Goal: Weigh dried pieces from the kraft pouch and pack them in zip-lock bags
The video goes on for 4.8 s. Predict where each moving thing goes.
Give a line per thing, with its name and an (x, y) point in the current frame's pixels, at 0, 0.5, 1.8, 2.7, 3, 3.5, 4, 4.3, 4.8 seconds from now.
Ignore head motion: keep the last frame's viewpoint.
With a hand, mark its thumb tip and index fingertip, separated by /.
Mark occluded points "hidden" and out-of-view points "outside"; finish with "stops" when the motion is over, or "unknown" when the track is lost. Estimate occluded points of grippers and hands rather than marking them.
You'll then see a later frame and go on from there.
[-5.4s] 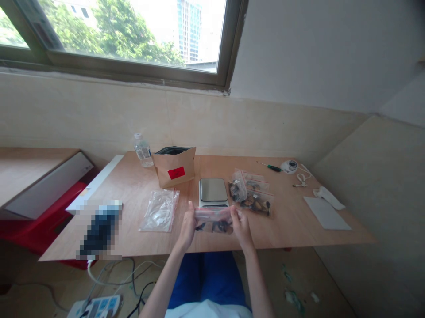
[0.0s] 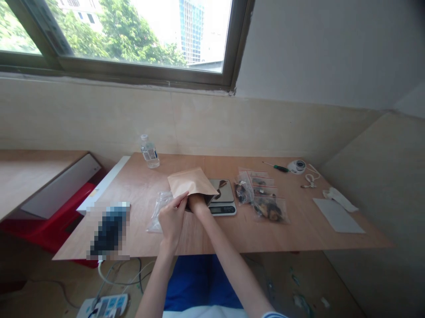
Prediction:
left hand: (185, 198)/(187, 193) (187, 198)/(189, 193) (183, 190)/(185, 186) (182, 188)/(183, 184) (181, 189)/(183, 186) (182, 196)/(184, 193) (181, 195)/(182, 192) (181, 195)/(182, 191) (178, 191)/(179, 187)
right hand: (181, 191)/(178, 186) (189, 197)/(186, 193) (226, 182)/(225, 182) (218, 183)/(214, 178) (193, 202)/(184, 200) unknown

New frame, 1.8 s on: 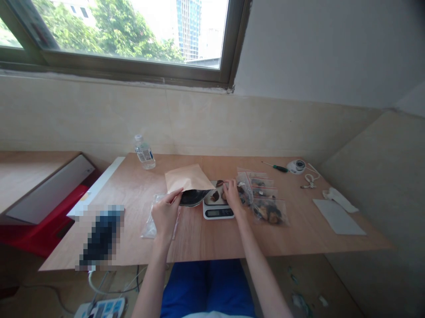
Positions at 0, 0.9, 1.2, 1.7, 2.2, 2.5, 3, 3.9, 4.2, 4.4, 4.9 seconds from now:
left hand: (180, 194)/(181, 189) (178, 191)/(179, 187) (177, 193)/(179, 189) (178, 201)/(180, 197) (177, 199)/(179, 195) (177, 199)/(178, 195) (174, 195)/(175, 191) stops
right hand: (224, 184)/(223, 183) (216, 185)/(212, 181) (190, 206)/(180, 204) unknown

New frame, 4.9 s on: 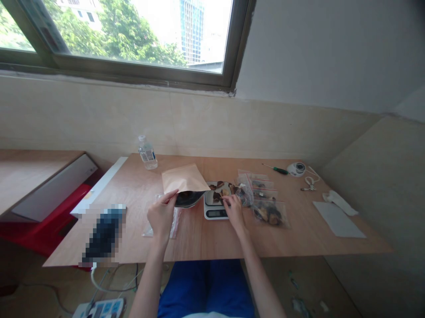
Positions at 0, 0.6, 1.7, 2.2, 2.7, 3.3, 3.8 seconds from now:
right hand: (225, 200)/(222, 198) (220, 199)/(218, 198) (228, 181)/(228, 181) (222, 187)/(218, 190) (176, 193)/(172, 187) (191, 204)/(183, 200) (212, 190)/(209, 185)

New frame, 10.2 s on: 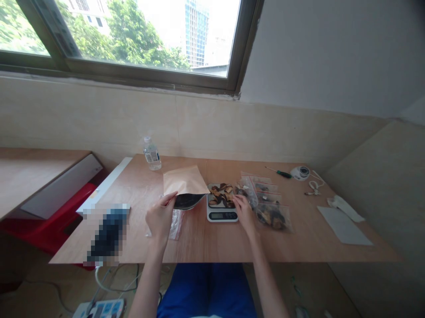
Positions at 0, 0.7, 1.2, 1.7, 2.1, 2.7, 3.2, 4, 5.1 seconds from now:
kraft paper pouch with red label: (185, 185) (186, 185) (186, 185) (183, 182) (183, 171) (182, 167) stops
clear zip-lock bag: hidden hidden hidden (174, 216) (174, 216) (169, 211) (197, 210) (200, 205) (205, 206)
bunch of dried brown pieces: (223, 201) (223, 201) (223, 201) (223, 201) (223, 201) (223, 201) (223, 201) (223, 198) (224, 190)
left hand: (173, 197)/(174, 192) (174, 197)/(174, 192) (174, 198)/(175, 193) (169, 182)/(168, 178) (166, 160)/(159, 156) (180, 219)/(178, 214) (194, 225)/(194, 224) (194, 207)/(195, 211) (201, 205)/(202, 210)
right hand: (235, 200)/(230, 196) (237, 199)/(233, 194) (242, 198)/(239, 194) (229, 188)/(229, 181) (233, 188)/(229, 185) (239, 220)/(231, 217) (198, 223)/(196, 220) (222, 199)/(227, 190) (221, 189)/(218, 186)

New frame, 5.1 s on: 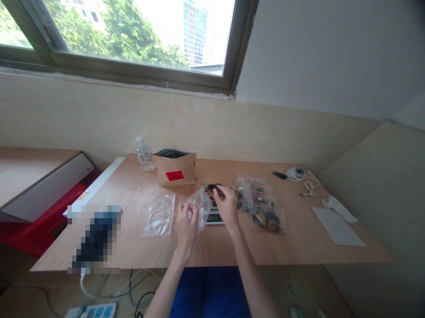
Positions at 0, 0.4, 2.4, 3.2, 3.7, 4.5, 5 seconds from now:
clear zip-lock bag: (197, 208) (194, 203) hidden (192, 204) stops
bunch of dried brown pieces: (218, 192) (195, 206) hidden (194, 207) stops
dried tan peel piece: (209, 190) (209, 190) (206, 191) (206, 189) (190, 202) stops
dried dark peel piece: (224, 189) (224, 189) (224, 189) hidden hidden (222, 191) (200, 191)
right hand: (215, 190)/(212, 187) (194, 208)/(187, 206) (205, 192)/(204, 186) (205, 185)/(204, 179) (213, 190)/(213, 184) (220, 191)/(220, 186) (207, 192)/(205, 187)

